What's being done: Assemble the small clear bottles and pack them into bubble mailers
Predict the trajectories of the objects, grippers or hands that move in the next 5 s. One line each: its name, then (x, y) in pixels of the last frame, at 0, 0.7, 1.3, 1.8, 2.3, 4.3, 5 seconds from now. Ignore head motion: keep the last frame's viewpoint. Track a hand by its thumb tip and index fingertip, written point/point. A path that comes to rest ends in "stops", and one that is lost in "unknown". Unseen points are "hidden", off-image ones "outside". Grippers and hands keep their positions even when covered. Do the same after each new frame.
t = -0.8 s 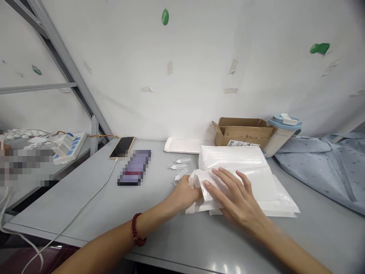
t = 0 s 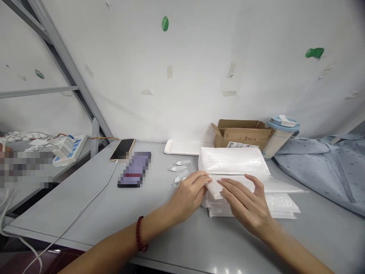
white bubble mailer: (188, 147) (188, 147) (188, 147) (189, 147) (177, 141) (243, 184) (247, 186)
left hand: (205, 186)/(216, 182) (211, 182)/(210, 181) (163, 156)/(167, 148) (166, 159)/(173, 150) (161, 144)/(158, 137) unknown
right hand: (229, 193)/(216, 190) (219, 185)/(214, 175) (219, 187)/(215, 177) (217, 187)/(215, 177) (218, 187)/(215, 177) (219, 195)/(213, 169) (222, 188)/(221, 168)

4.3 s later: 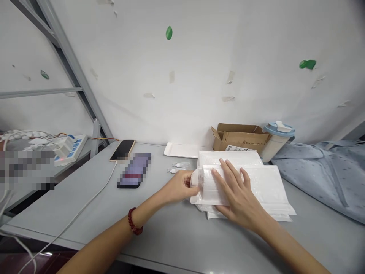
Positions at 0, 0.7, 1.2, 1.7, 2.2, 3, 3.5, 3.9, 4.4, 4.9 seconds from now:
white bubble mailer: (241, 186) (244, 188) (244, 190) (245, 190) (244, 191) (243, 189) (243, 191) (244, 194) (243, 193) (238, 180)
small clear bottle: (177, 170) (177, 170) (177, 170) (190, 170) (202, 181) hidden hidden hidden hidden hidden
small clear bottle: (182, 165) (182, 165) (182, 165) hidden hidden (179, 167) (196, 176) (204, 184) hidden hidden
right hand: (217, 197)/(212, 172) (221, 191)/(219, 171) (218, 192)/(216, 174) (218, 192)/(216, 173) (218, 192)/(216, 175) (218, 192)/(218, 171) (217, 193)/(217, 173) (220, 195)/(214, 177) (223, 193)/(217, 174) (230, 187)/(212, 180)

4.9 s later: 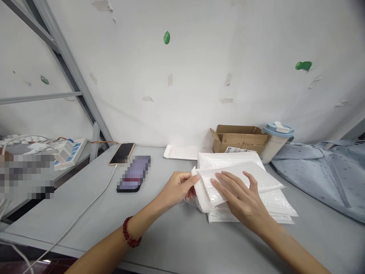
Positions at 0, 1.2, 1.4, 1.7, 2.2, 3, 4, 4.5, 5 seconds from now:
left hand: (201, 176)/(196, 192) (204, 179)/(205, 176) (205, 179)/(205, 173) (179, 166)/(182, 162) (169, 161)/(170, 154) (168, 160)/(166, 159) (160, 162)/(159, 163) (156, 159)/(157, 161) (159, 158)/(161, 159)
right hand: (231, 189)/(213, 183) (216, 188)/(216, 178) stops

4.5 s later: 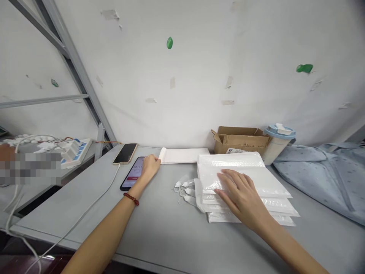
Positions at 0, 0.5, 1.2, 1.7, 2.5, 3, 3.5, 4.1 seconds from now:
white bubble mailer: (184, 156) (186, 155) (187, 154) (171, 146) (170, 137) (213, 170) (216, 182) (219, 182)
left hand: (158, 160)/(159, 161) (160, 158)/(163, 160) (166, 158)/(167, 156) (148, 147)/(147, 147) (151, 148)/(151, 148) (190, 176)/(192, 178) (196, 198)/(195, 203) (206, 194)/(210, 194)
right hand: (219, 190)/(218, 177) (219, 190)/(217, 178) (219, 190)/(218, 177) (219, 190)/(217, 177) (219, 190)/(217, 177) (218, 192)/(220, 166) (216, 204)/(221, 165) (215, 200)/(219, 170)

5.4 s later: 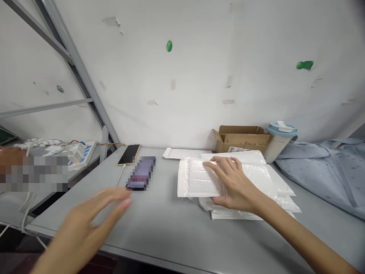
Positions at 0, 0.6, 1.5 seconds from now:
white bubble mailer: (220, 178) (232, 179) (231, 166)
left hand: (129, 210)/(133, 191) (210, 175)/(203, 179) (185, 182)/(182, 180)
right hand: (215, 193)/(205, 166) (222, 192)/(214, 165) (230, 179)/(226, 164)

